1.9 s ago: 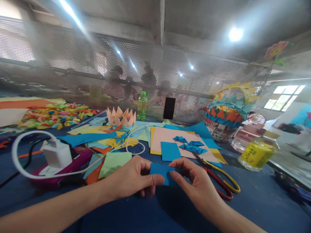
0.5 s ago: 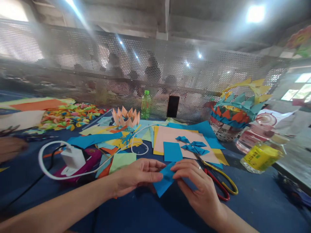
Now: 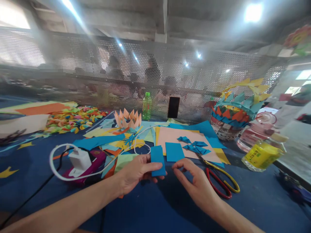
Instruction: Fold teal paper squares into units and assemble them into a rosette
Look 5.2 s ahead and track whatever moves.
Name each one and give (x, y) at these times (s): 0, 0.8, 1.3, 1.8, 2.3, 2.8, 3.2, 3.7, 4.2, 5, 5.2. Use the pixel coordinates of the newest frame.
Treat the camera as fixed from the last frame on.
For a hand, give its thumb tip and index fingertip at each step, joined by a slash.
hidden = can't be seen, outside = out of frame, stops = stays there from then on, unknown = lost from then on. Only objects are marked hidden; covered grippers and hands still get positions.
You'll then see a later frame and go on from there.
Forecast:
teal folded paper: (157, 161) (162, 167) (163, 165) (163, 165) (166, 165) stops
left hand: (167, 166)/(164, 167) (167, 167)/(165, 170) (163, 159)/(158, 163) (164, 160)/(158, 162) (167, 165)/(165, 164) (167, 164)/(167, 167) (166, 163)/(161, 170) (165, 162)/(163, 168) (166, 162)/(165, 167) (166, 162)/(167, 165) (167, 163)/(168, 166)
right hand: (176, 169)/(173, 172) (174, 171)/(174, 180) (171, 171)/(174, 177) (170, 171)/(175, 179) (176, 163)/(179, 168) (175, 164)/(178, 169) (176, 164)/(181, 165) (176, 164)/(178, 163) (177, 163)/(179, 160) (177, 163)/(178, 169) (176, 163)/(180, 171)

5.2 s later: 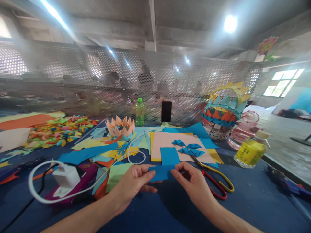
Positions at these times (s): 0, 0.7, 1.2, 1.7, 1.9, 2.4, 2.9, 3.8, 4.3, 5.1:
teal folded paper: (162, 173) (163, 174) (162, 174) (165, 177) (165, 177) (162, 179) (162, 179) (163, 171) (163, 171) (164, 177)
left hand: (161, 171)/(164, 173) (162, 172)/(163, 175) (163, 173)/(162, 175) (164, 176)/(163, 176) (164, 175)/(164, 176) (165, 188)/(161, 178) (164, 188)/(158, 176) (158, 178)/(151, 175) (158, 176)/(152, 176) (160, 177)/(161, 173)
right hand: (171, 169)/(176, 176) (172, 170)/(179, 179) (172, 171)/(178, 178) (164, 182)/(162, 185) (165, 182)/(163, 187) (163, 186)/(162, 191) (163, 188)/(170, 194) (173, 174)/(178, 183) (171, 173)/(176, 179) (174, 169)/(174, 171)

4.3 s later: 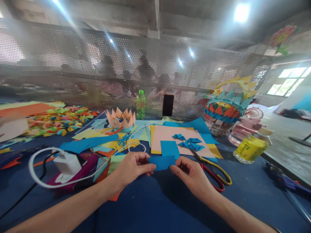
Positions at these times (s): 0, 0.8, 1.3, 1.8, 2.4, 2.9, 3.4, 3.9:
teal folded paper: (162, 162) (164, 169) (164, 168) (163, 170) (164, 174) (163, 172) stops
left hand: (158, 167)/(151, 167) (160, 168)/(161, 164) (160, 170)/(157, 168) (158, 168)/(154, 169) (150, 185)/(163, 190) (146, 188)/(157, 197) (150, 182)/(160, 192) (152, 184)/(164, 185)
right hand: (171, 165)/(175, 171) (174, 162)/(174, 163) (172, 165)/(170, 163) (173, 172)/(165, 177) (175, 182)/(169, 187) (167, 184)/(172, 186) (166, 179)/(170, 182) (166, 179)/(170, 181)

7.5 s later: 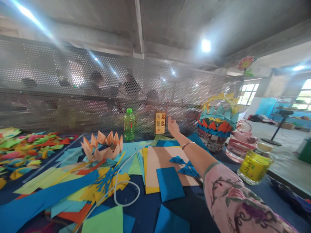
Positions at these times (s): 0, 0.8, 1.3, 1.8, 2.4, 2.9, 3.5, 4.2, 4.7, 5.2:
teal folded paper: hidden hidden (169, 231) outside outside outside outside outside outside outside

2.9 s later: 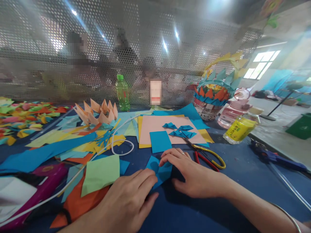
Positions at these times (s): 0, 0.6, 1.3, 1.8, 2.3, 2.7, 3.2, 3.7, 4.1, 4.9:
teal folded paper: (158, 171) (153, 173) (152, 174) (151, 173) (153, 173) (155, 173) (155, 172) (157, 172) (159, 180) (156, 182)
left hand: (153, 189)/(160, 183) (134, 189)/(152, 187) (132, 204)/(151, 203) (133, 201)/(155, 193) (142, 196)/(153, 195) (138, 198)/(149, 205) (134, 201)/(151, 197) (135, 202)/(158, 187) (136, 203)/(157, 190) (151, 204)/(157, 195)
right hand: (177, 179)/(161, 169) (164, 190)/(163, 191) (157, 182)/(164, 182) (158, 179)/(163, 182) (163, 181)/(160, 168) (174, 175)/(160, 164) (174, 165)/(158, 160) (169, 170)/(159, 174) (170, 188)/(162, 192) (165, 204)/(166, 195)

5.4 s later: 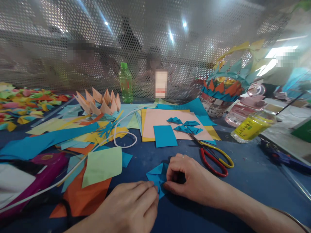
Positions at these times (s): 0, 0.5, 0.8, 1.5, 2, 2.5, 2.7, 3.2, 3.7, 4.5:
left hand: (155, 204)/(161, 204) (154, 204)/(157, 204) (150, 201)/(156, 206) (156, 203)/(159, 205) (152, 205)/(159, 209) (160, 208)/(158, 208) (157, 200)/(158, 211) (163, 201)/(167, 197) (143, 183)/(154, 185) (143, 200)/(160, 200)
right hand: (168, 185)/(171, 186) (169, 182)/(173, 185) (169, 182)/(174, 186) (167, 186)/(172, 184) (168, 186)/(171, 176) (173, 185)/(173, 169) (176, 171)/(172, 160) (184, 169)/(165, 161) (177, 172)/(169, 177) (165, 180)/(169, 180)

